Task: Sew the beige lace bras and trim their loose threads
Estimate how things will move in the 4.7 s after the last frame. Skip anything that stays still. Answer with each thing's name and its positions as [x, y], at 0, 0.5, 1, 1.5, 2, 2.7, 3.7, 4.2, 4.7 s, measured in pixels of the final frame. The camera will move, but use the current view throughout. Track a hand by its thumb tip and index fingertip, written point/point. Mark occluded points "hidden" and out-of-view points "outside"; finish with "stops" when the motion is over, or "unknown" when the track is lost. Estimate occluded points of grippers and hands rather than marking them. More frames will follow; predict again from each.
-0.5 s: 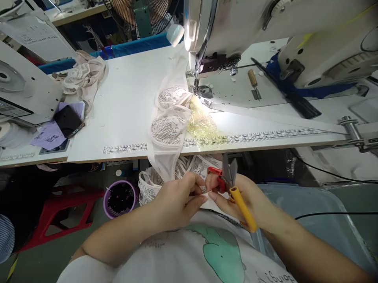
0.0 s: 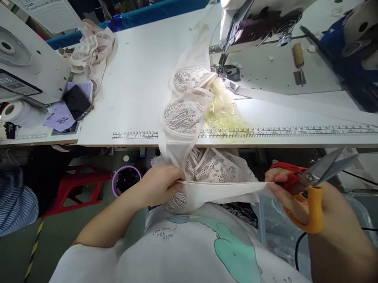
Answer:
scissors with red and yellow handles: [308, 182] [235, 200] [230, 198] [244, 204] [261, 214] [255, 228] hidden hidden [248, 213]
beige lace bra: [198, 195] [207, 202] [197, 199] [201, 201] [217, 198] [214, 190] [205, 191] [203, 197] [206, 187]
left hand: [180, 182]/[182, 184] [199, 194]/[199, 197] [173, 185]/[180, 186] [174, 183]/[175, 188] [181, 195]/[191, 201] [181, 200]/[185, 210] [181, 195]/[180, 196] [187, 201]/[182, 198] [177, 196]/[174, 191]
right hand: [268, 182]/[277, 183] [226, 202]/[227, 191] [224, 204]/[226, 200] [233, 199]/[234, 203] [249, 197]/[251, 205] [245, 202]/[242, 205] unknown

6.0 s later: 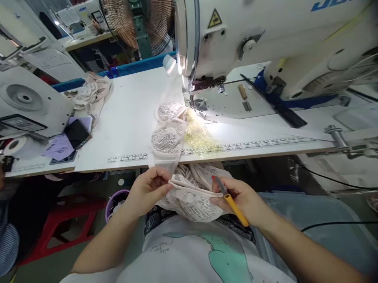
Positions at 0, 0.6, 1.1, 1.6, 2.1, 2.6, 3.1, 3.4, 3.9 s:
scissors with red and yellow handles: [226, 194] [224, 200] [220, 199] [219, 231] [225, 230] [218, 226] [224, 228] [219, 190] [225, 189]
beige lace bra: [195, 201] [194, 203] [197, 206] [190, 215] [187, 217] [186, 214] [186, 216] [194, 195] [207, 194]
left hand: [172, 184]/[168, 182] [169, 190]/[179, 182] [172, 193]/[179, 197] [170, 230]/[158, 233] [163, 246]/[146, 243] [171, 229]/[153, 231] [168, 227]/[151, 235] [173, 183]/[175, 183] [207, 203]/[203, 205]
right hand: [206, 200]/[225, 197] [208, 209]/[220, 203] [215, 206]/[230, 204] [216, 228]/[230, 219] [216, 241]/[236, 231] [210, 231]/[226, 221] [210, 228]/[230, 227] [206, 193]/[220, 193] [215, 191]/[231, 193]

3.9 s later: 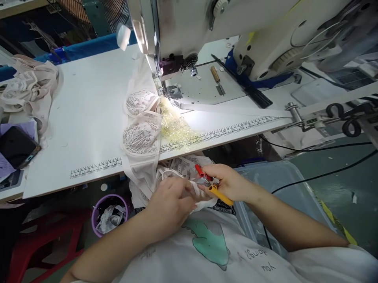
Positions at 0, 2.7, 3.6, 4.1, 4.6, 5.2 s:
scissors with red and yellow handles: [209, 183] [186, 193] [220, 188] [222, 183] [205, 198] [207, 190]
beige lace bra: [192, 191] [161, 215] [189, 206] [192, 208] [181, 211] [190, 210]
left hand: [193, 200]/[189, 203] [141, 230]/[143, 210] [182, 190]/[182, 193] [179, 198]/[180, 205] [181, 196]/[177, 198] [186, 195]/[191, 197]
right hand: [199, 187]/[215, 185] [180, 199]/[184, 197] [205, 191]/[203, 184] [214, 184]/[212, 185] [206, 188]/[202, 195] [207, 192]/[210, 192]

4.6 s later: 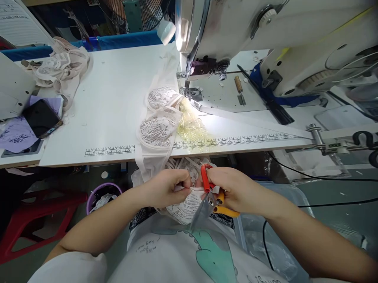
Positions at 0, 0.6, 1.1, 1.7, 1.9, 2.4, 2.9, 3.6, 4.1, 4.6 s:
scissors with red and yellow handles: [211, 198] [213, 192] [224, 196] [233, 201] [237, 210] [230, 212] [225, 207] [247, 191] [245, 195] [240, 198]
beige lace bra: [186, 206] [194, 208] [193, 200] [190, 204] [192, 201] [192, 195] [191, 194] [199, 182] [194, 181] [199, 181]
left hand: [189, 191]/[184, 192] [192, 193]/[196, 196] [173, 191]/[177, 190] [166, 202]/[165, 194] [168, 201]/[166, 196] [173, 209]/[173, 201] [164, 196]/[165, 196] [193, 167]/[201, 159] [190, 172]/[201, 163] [192, 180]/[207, 166]
right hand: [213, 189]/[209, 195] [213, 194]/[217, 194] [217, 195]/[217, 196] [213, 199]/[226, 204] [215, 198]/[226, 207] [215, 195]/[224, 206] [214, 190]/[221, 203] [251, 216]/[246, 200] [251, 221]/[250, 211] [232, 218]/[252, 208]

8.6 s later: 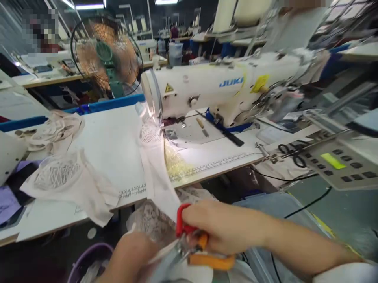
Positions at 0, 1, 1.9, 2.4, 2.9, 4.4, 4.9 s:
scissors with red and yellow handles: [189, 246] [169, 206] [169, 205] hidden hidden hidden hidden
beige lace bra: [186, 267] [186, 220] [188, 221] [185, 238] [171, 231] hidden [187, 239]
left hand: [157, 263]/[154, 273] [172, 223]/[174, 222] [177, 215]/[178, 213] [183, 229]/[180, 231] [170, 224]/[170, 231] unknown
right hand: [194, 253]/[188, 250] [179, 214]/[183, 206] [178, 210]/[182, 203] [171, 238]/[167, 236] unknown

